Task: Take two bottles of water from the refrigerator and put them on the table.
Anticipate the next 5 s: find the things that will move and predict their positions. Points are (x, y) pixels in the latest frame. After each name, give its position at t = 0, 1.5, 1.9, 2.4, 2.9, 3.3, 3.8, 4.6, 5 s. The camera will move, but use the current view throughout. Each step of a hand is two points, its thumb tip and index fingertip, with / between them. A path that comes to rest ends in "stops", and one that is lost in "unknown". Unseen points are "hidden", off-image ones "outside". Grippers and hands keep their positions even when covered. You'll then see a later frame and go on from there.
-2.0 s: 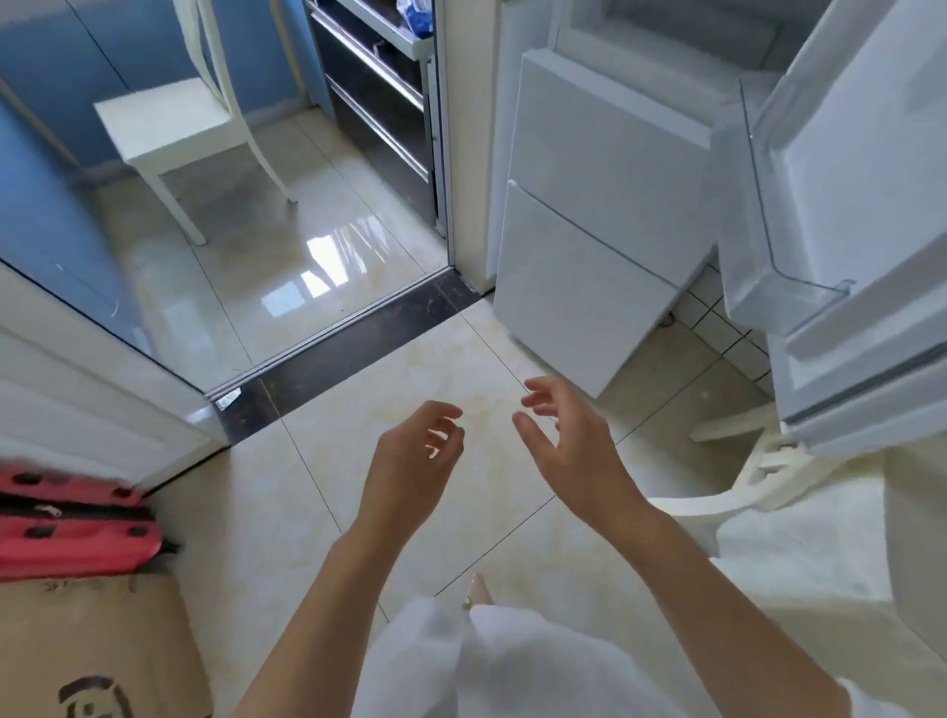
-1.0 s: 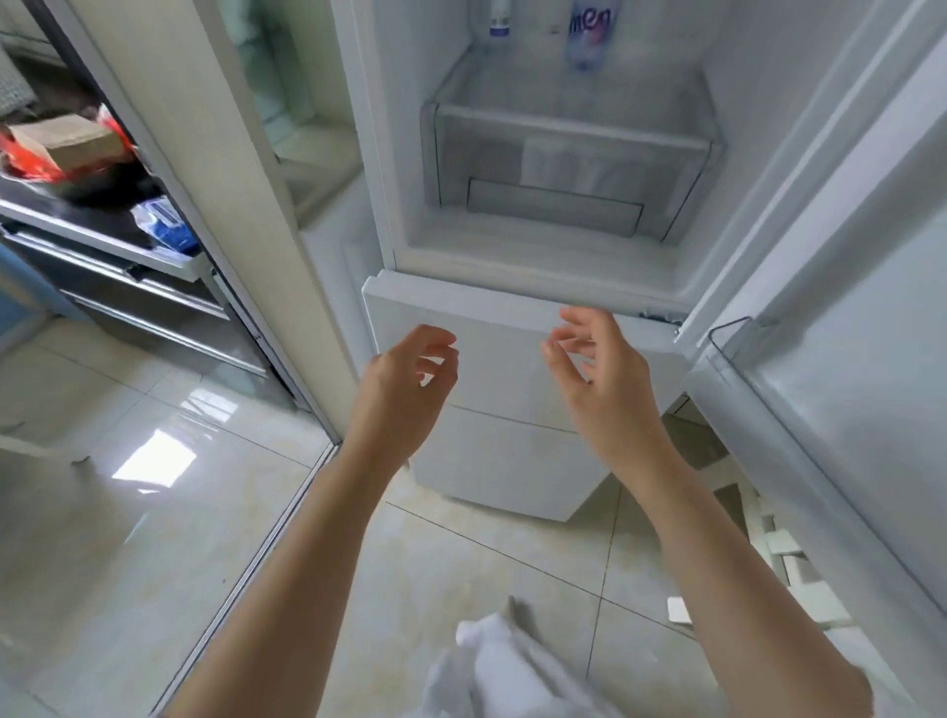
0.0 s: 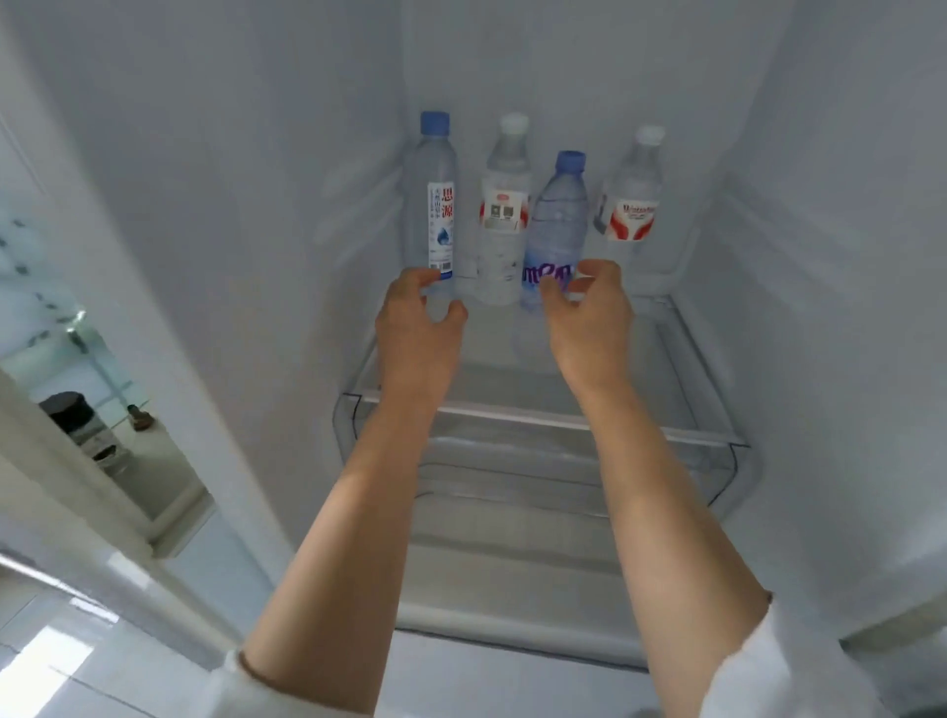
water bottle with blue cap and white label: (432, 207) (445, 224) (466, 287) (431, 551) outside hidden hidden hidden hidden
bluish Ganten water bottle with purple lettering: (555, 234) (592, 252) (612, 309) (638, 598) outside hidden hidden hidden hidden
left hand: (456, 299)/(436, 271) (475, 271)/(417, 243) (506, 349)/(436, 305) (462, 676)/(404, 580) outside unknown
right hand: (552, 274)/(575, 270) (548, 257)/(614, 228) (563, 337)/(648, 293) (521, 707)/(677, 656) unknown

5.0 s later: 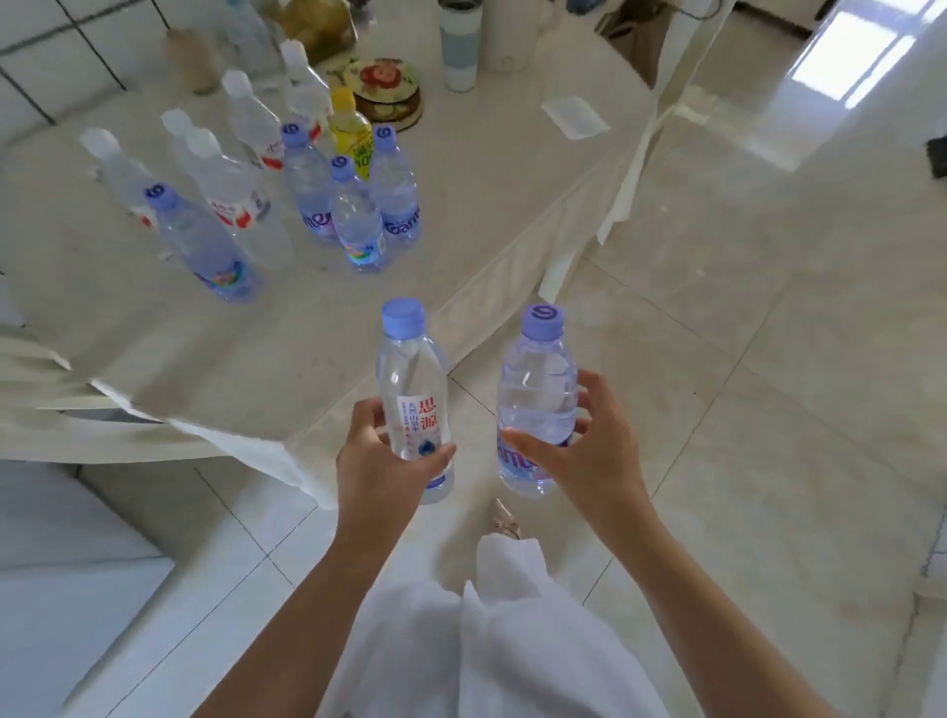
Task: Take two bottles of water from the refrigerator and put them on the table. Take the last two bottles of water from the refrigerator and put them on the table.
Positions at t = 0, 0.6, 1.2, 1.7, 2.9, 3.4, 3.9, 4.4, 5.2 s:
water bottle with blue cap and white label: (414, 398) (335, 339) (218, 279) (229, 274) (232, 265) (232, 265) (232, 265) hidden hidden
bluish Ganten water bottle with purple lettering: (536, 401) (419, 286) (286, 240) (292, 253) (290, 246) (290, 246) (290, 246) hidden hidden
left hand: (453, 446)/(398, 408) (392, 359)/(333, 351) (269, 288)/(213, 277) (261, 279)/(219, 269) (269, 323)/(243, 312) (408, 483)/(383, 474) outside outside outside
right hand: (501, 434)/(552, 372) (415, 309)/(422, 252) (265, 256)/(276, 205) (274, 265)/(277, 220) (318, 282)/(316, 258) (413, 391)/(391, 379) (380, 689)/(343, 684) outside outside

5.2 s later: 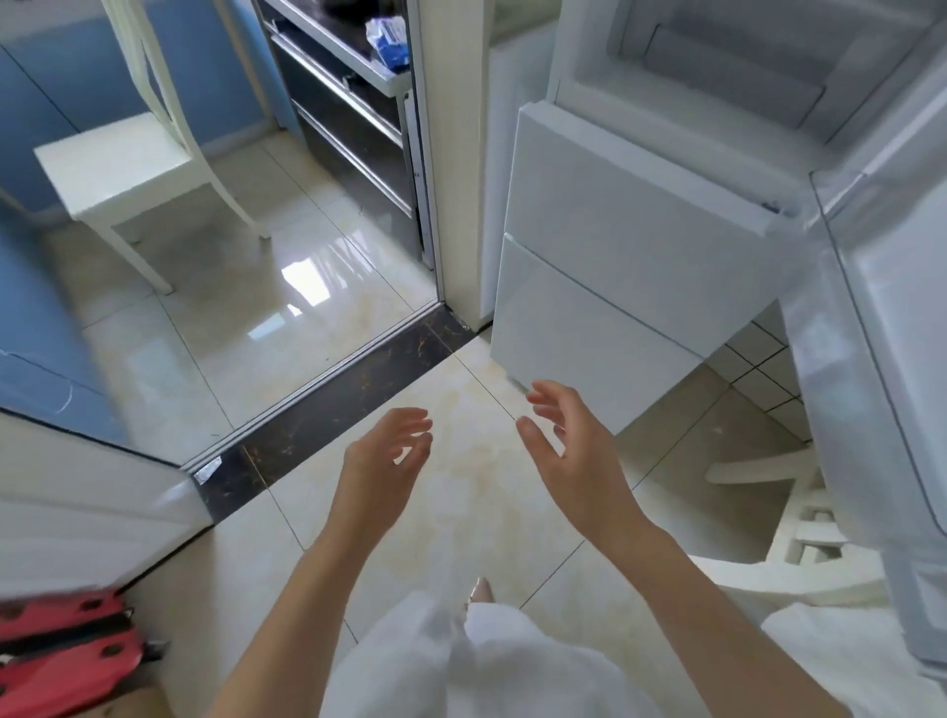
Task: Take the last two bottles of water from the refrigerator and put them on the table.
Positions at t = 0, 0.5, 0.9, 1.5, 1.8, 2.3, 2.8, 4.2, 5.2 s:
clear water bottle with white cap and red-white label: hidden hidden outside outside outside outside outside (667, 129) outside
clear Watsons water bottle with white cap and red-white label: hidden hidden outside outside outside outside outside (731, 191) outside
left hand: (425, 441)/(428, 422) (508, 215)/(521, 198) (608, 39)/(617, 35) outside outside outside outside (641, 160)/(659, 98) outside
right hand: (523, 419)/(530, 384) (591, 191)/(605, 178) (674, 33)/(698, 21) outside outside outside outside (671, 175)/(763, 172) outside

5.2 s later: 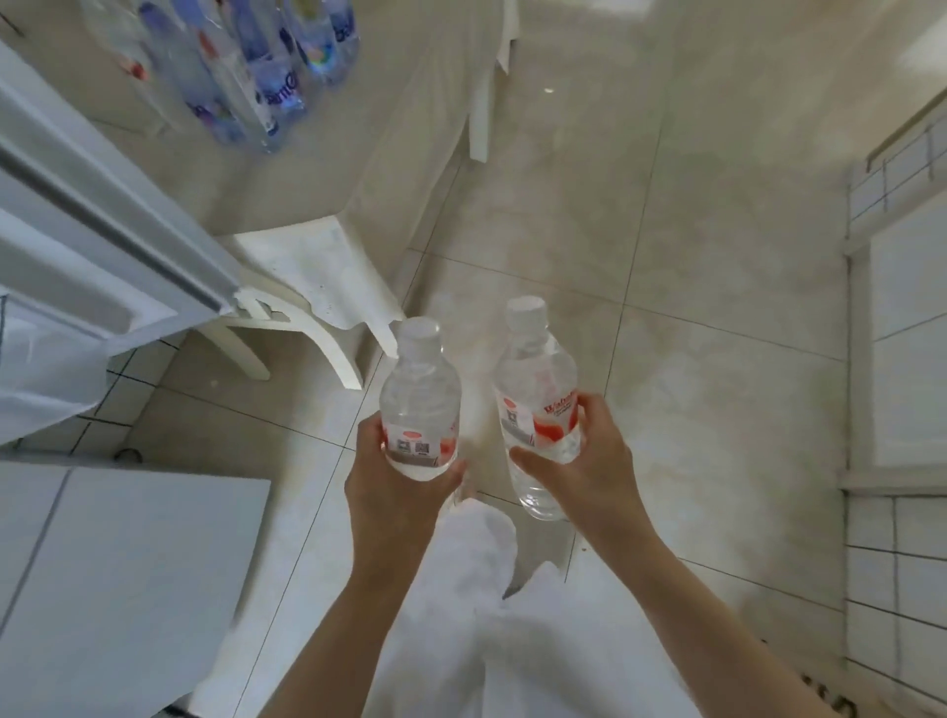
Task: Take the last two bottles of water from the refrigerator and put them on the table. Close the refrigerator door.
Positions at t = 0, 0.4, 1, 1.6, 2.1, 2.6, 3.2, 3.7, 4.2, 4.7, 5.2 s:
clear water bottle with white cap and red-white label: (420, 412) (446, 230) (472, 81) (417, 8) outside (345, 27) (348, 25) outside outside outside hidden
clear Watsons water bottle with white cap and red-white label: (537, 407) (550, 233) (559, 69) outside outside outside outside outside outside outside hidden
left hand: (471, 465)/(407, 419) (487, 282)/(435, 239) (509, 119)/(464, 93) (463, 36)/(412, 13) (380, 5)/(331, 2) (371, 24)/(328, 38) (374, 25)/(331, 38) (363, 20)/(331, 8) outside (399, 98)/(380, 76) (278, 189)/(246, 174)
right hand: (506, 454)/(549, 399) (520, 269)/(562, 230) (544, 103)/(568, 67) (488, 12)/outside outside (367, 7)/outside (370, 6)/outside outside outside outside (136, 32)/(59, 35)

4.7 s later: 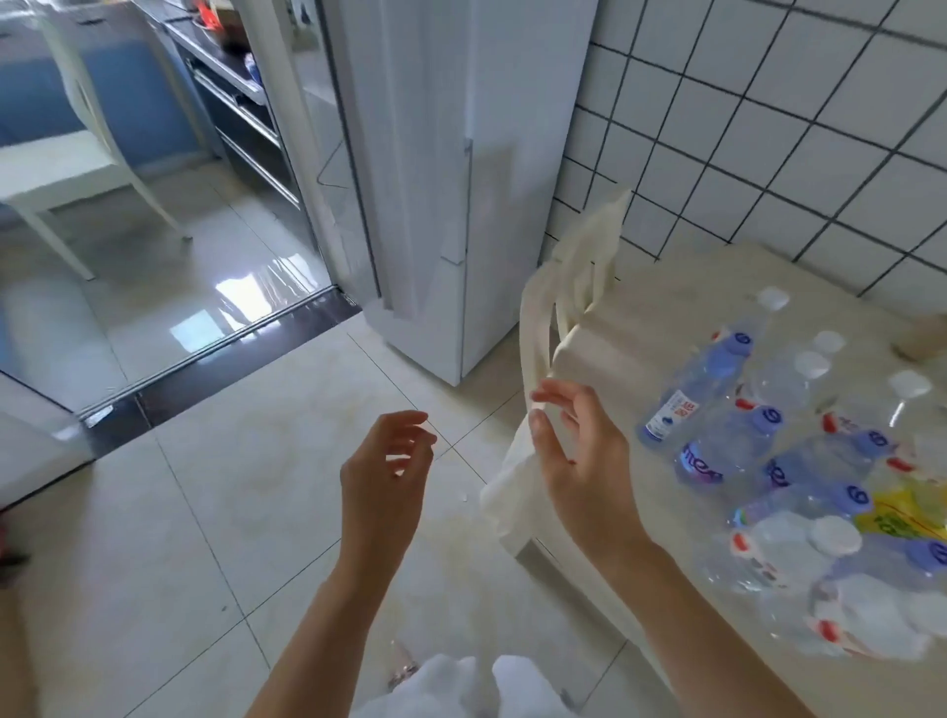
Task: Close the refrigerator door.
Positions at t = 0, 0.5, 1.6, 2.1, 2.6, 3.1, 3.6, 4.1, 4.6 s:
white upper refrigerator door: (392, 148) (392, 148) outside outside outside outside outside outside outside
left hand: (421, 444)/(428, 422) (339, 300)/(333, 274) (217, 179)/(195, 149) (156, 108)/(154, 90) (178, 60)/(179, 48) (230, 25)/(239, 25) (280, 17)/(287, 11) (290, 22)/(292, 7) (281, 34)/(280, 16)
right hand: (538, 414)/(536, 389) (383, 216)/(407, 190) (171, 119)/(216, 78) (127, 76)/(150, 28) (185, 51)/(170, 2) (247, 11)/outside (292, 4)/outside outside (298, 24)/outside

